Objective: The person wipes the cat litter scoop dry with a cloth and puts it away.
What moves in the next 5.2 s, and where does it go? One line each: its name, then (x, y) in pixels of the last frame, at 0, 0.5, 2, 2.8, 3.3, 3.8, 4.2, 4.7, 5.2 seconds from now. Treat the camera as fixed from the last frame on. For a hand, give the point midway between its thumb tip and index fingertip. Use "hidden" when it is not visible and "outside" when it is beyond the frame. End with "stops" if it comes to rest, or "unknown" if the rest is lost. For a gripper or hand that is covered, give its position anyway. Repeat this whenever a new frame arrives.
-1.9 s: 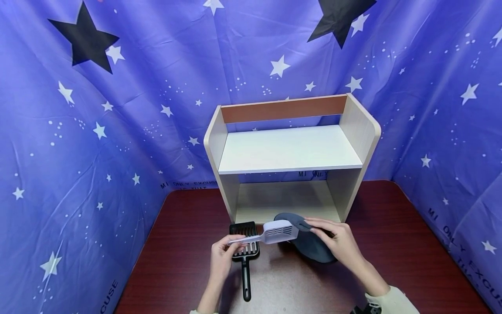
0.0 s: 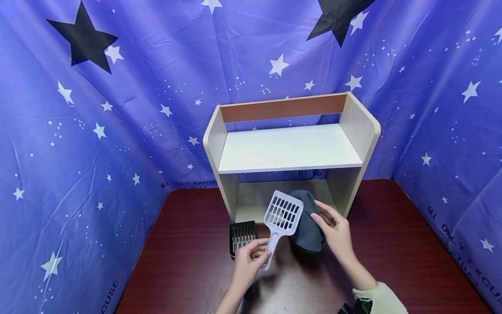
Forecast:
lavender litter scoop: (281, 222) (279, 221) (270, 213) (269, 213) (271, 215) (277, 219) (280, 221) (277, 218) (271, 213)
dark gray cloth: (307, 223) (302, 225) (292, 239) (289, 248) (298, 240) (305, 224) (305, 223) (301, 229) (295, 238)
right hand: (318, 209) (310, 214) (298, 231) (292, 239) (308, 227) (316, 211) (313, 209) (308, 216) (301, 227)

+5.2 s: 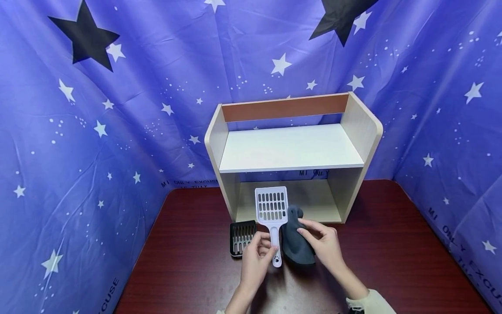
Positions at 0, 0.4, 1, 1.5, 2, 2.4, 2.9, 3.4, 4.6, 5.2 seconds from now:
lavender litter scoop: (272, 213) (271, 210) (265, 204) (258, 199) (253, 193) (248, 177) (239, 155) (237, 147) stops
dark gray cloth: (296, 238) (292, 244) (292, 252) (295, 253) (296, 253) stops
left hand: (280, 244) (280, 242) (272, 235) (264, 228) (260, 223) (254, 208) (245, 180) (242, 165) (239, 165) (237, 182)
right hand: (303, 227) (296, 234) (296, 239) (301, 241) (304, 241) stops

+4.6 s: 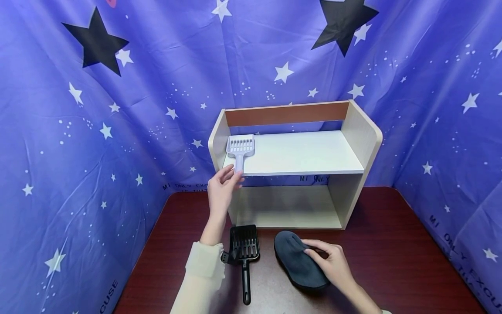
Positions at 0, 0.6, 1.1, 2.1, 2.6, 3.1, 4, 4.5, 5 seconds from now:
black litter scoop: (245, 249) (245, 249) (245, 249) (245, 249) (245, 249) (245, 249) (245, 247) (248, 245) (256, 243)
left hand: (241, 168) (239, 185) (240, 203) (236, 236) (236, 251) (242, 267) (248, 276) (244, 273) (242, 264)

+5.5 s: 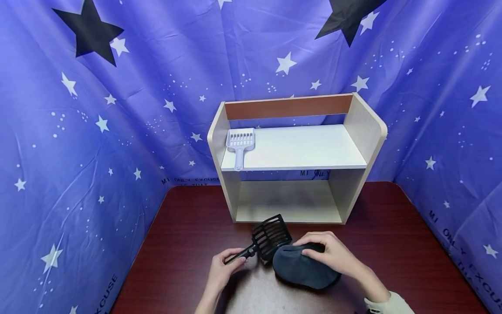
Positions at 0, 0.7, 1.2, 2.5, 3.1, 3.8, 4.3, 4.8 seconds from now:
dark gray cloth: (304, 266) (297, 255) (296, 253) (294, 254) (295, 252) (298, 246) stops
left hand: (248, 257) (257, 259) (260, 260) (259, 256) (260, 256) (256, 255) (252, 254) (250, 253)
right hand: (302, 250) (299, 236) (299, 234) (307, 235) (303, 231) (309, 227) stops

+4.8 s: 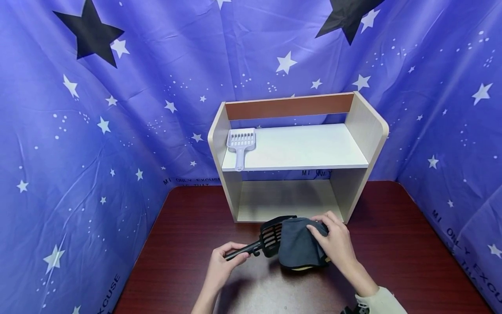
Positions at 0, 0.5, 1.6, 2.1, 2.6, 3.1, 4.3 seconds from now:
black litter scoop: (270, 240) (270, 240) (272, 242) (274, 239) (274, 237) (274, 241) (280, 248)
dark gray cloth: (302, 243) (297, 246) (298, 247) (303, 245) (313, 242) (324, 234) (294, 235)
right hand: (314, 225) (307, 227) (309, 228) (317, 228) (325, 223) (334, 221) (298, 232)

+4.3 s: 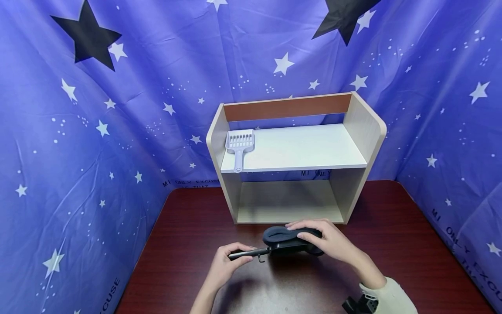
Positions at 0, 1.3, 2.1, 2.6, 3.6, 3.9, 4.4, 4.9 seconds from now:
black litter scoop: (280, 249) (272, 235) (280, 240) (284, 246) (281, 243) (277, 239) (272, 233) (276, 238)
dark gray cloth: (293, 235) (311, 237) (307, 229) (296, 228) (300, 233) (307, 236) (313, 237) (307, 226)
left hand: (256, 256) (248, 248) (253, 252) (259, 255) (255, 252) (252, 251) (248, 246) (252, 250)
right hand: (297, 233) (318, 228) (319, 218) (305, 223) (307, 227) (312, 226) (318, 226) (317, 216)

